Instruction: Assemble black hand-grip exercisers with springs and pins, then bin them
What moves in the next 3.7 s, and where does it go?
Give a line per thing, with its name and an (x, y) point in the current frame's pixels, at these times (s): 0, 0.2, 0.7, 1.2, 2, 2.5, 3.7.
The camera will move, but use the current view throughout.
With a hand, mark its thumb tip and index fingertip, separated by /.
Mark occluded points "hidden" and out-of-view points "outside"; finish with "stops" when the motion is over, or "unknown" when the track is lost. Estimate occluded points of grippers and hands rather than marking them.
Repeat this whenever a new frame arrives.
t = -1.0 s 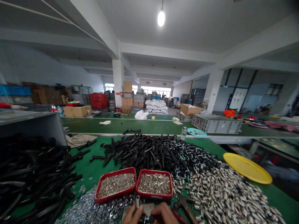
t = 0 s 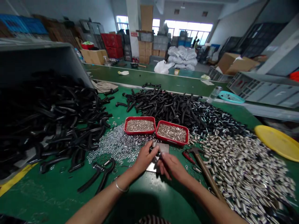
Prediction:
wooden-handled hammer: (205, 171) (205, 171) (205, 171) (205, 171) (205, 171) (204, 167) (180, 159)
left hand: (158, 147)/(156, 150) (158, 149)/(155, 152) (157, 146)/(158, 147) (157, 149)/(158, 150) (164, 150)/(161, 149) (165, 131)/(165, 133) (162, 156)/(158, 143)
right hand: (162, 155)/(159, 164) (162, 154)/(158, 165) (160, 155)/(160, 162) (159, 160)/(160, 158) (168, 160)/(168, 159) (199, 162)/(198, 160) (180, 160)/(175, 154)

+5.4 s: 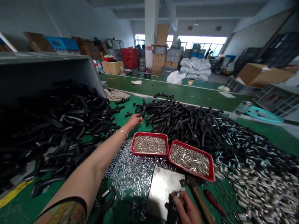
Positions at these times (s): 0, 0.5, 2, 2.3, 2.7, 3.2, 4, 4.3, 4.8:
black hand-grip exerciser with spring: (171, 208) (175, 216) outside outside (166, 200) (168, 198) (171, 200) (170, 197) (173, 197)
black hooked plastic handle: (143, 111) (139, 194) (166, 207) outside hidden hidden hidden hidden hidden
wooden-handled hammer: (200, 200) (200, 200) (200, 200) (200, 200) (200, 200) (200, 200) (200, 200) (202, 203) (206, 207)
left hand: (143, 117)/(143, 115) (146, 197)/(151, 162) (172, 211)/(170, 207) outside (174, 185)/(168, 183) (180, 155)/(180, 156) (170, 193)/(171, 193) (172, 190)/(170, 193) (177, 215)/(175, 198)
right hand: (173, 198)/(172, 202) (180, 195)/(182, 205) (179, 212)/(181, 221) outside (195, 171)/(194, 171) (187, 159)/(185, 159) (186, 183)/(187, 186) (181, 181)/(183, 186) (195, 199)/(201, 196)

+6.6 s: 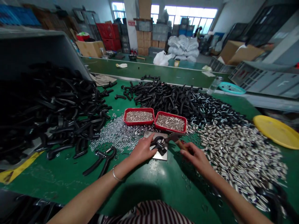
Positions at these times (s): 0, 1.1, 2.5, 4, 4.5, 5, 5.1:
wooden-handled hammer: (185, 149) (208, 149) stops
red-handled screwdriver: hidden (167, 129) (167, 131) (170, 145) stops
left hand: (158, 148)/(156, 134) (155, 148)/(153, 139) (155, 148)/(152, 139) (133, 115)/(134, 116) (132, 115)/(134, 116) (139, 122)/(140, 122) (148, 133)/(147, 134)
right hand: (183, 150)/(183, 150) (162, 131)/(163, 132) (163, 134)/(164, 134) (144, 118)/(144, 118) (144, 116)/(144, 116) (152, 117)/(152, 118) (156, 125)/(157, 127)

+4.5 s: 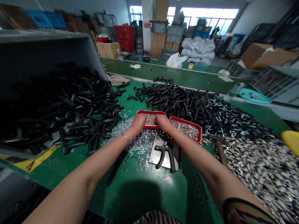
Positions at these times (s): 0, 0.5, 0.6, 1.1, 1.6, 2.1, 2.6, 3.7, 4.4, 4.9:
black hand-grip exerciser with spring: (165, 153) (165, 153) (165, 153) (167, 153) (168, 153) (168, 153) (169, 153) (170, 154) (172, 153) (167, 150)
left hand: (143, 118)/(146, 119) (151, 126)/(151, 127) (159, 140)/(158, 140) (168, 148)/(164, 148) (167, 148)/(164, 148) (168, 147)/(165, 148) (169, 148)/(166, 149) (167, 148)/(165, 150) (169, 152)/(172, 147) (168, 158)/(169, 158)
right hand: (156, 120)/(155, 120) (165, 123)/(165, 124) (169, 132)/(169, 134) (174, 149)/(175, 151) (175, 148)/(175, 151) (175, 149)/(174, 151) (175, 149)/(174, 151) (176, 149)/(176, 151) (177, 151)/(177, 154) (174, 154)/(173, 158)

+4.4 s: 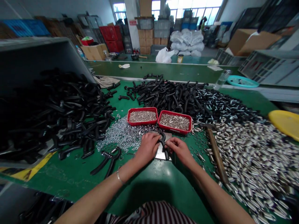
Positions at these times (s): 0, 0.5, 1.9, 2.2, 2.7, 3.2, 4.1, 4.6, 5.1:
black hand-grip exerciser with spring: (163, 144) (157, 141) (155, 144) (155, 144) (159, 144) (159, 144) (160, 145) (162, 145) (158, 143)
left hand: (160, 143)/(162, 138) (158, 148)/(159, 149) (154, 156)/(154, 156) (151, 156)/(151, 157) (156, 129)/(158, 131) (159, 130)/(160, 132) (160, 132)/(160, 134) (162, 143)/(165, 139) (164, 151)/(164, 152)
right hand: (166, 141)/(167, 144) (164, 144)/(163, 148) (157, 140)/(158, 141) (158, 141)/(157, 142) (166, 141)/(165, 142) (165, 141)/(164, 142) (165, 141)/(164, 142) (169, 145)/(170, 144) (165, 151)/(164, 148)

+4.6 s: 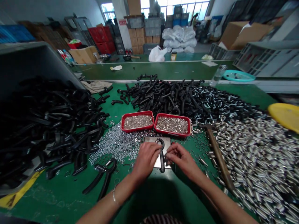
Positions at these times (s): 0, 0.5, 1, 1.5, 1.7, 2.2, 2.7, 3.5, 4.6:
wooden-handled hammer: (217, 153) (217, 153) (217, 151) (203, 152) (179, 154) (174, 147) (189, 153) (215, 162) (215, 162)
red-handled screwdriver: hidden (174, 151) (174, 151) (174, 151) (174, 151) (174, 151) (174, 151) (175, 145) (159, 142)
left hand: (161, 152)/(163, 148) (163, 163)/(163, 163) (142, 182)/(148, 175) (148, 176)/(152, 167) (151, 166)/(152, 156) (148, 163)/(151, 156) (146, 180)/(150, 175) (146, 175)/(148, 177) (151, 167)/(154, 165)
right hand: (168, 155)/(169, 153) (163, 163)/(163, 158) (213, 144)/(217, 148) (199, 155)/(200, 148) (177, 161)/(175, 153) (174, 150)/(174, 149) unknown

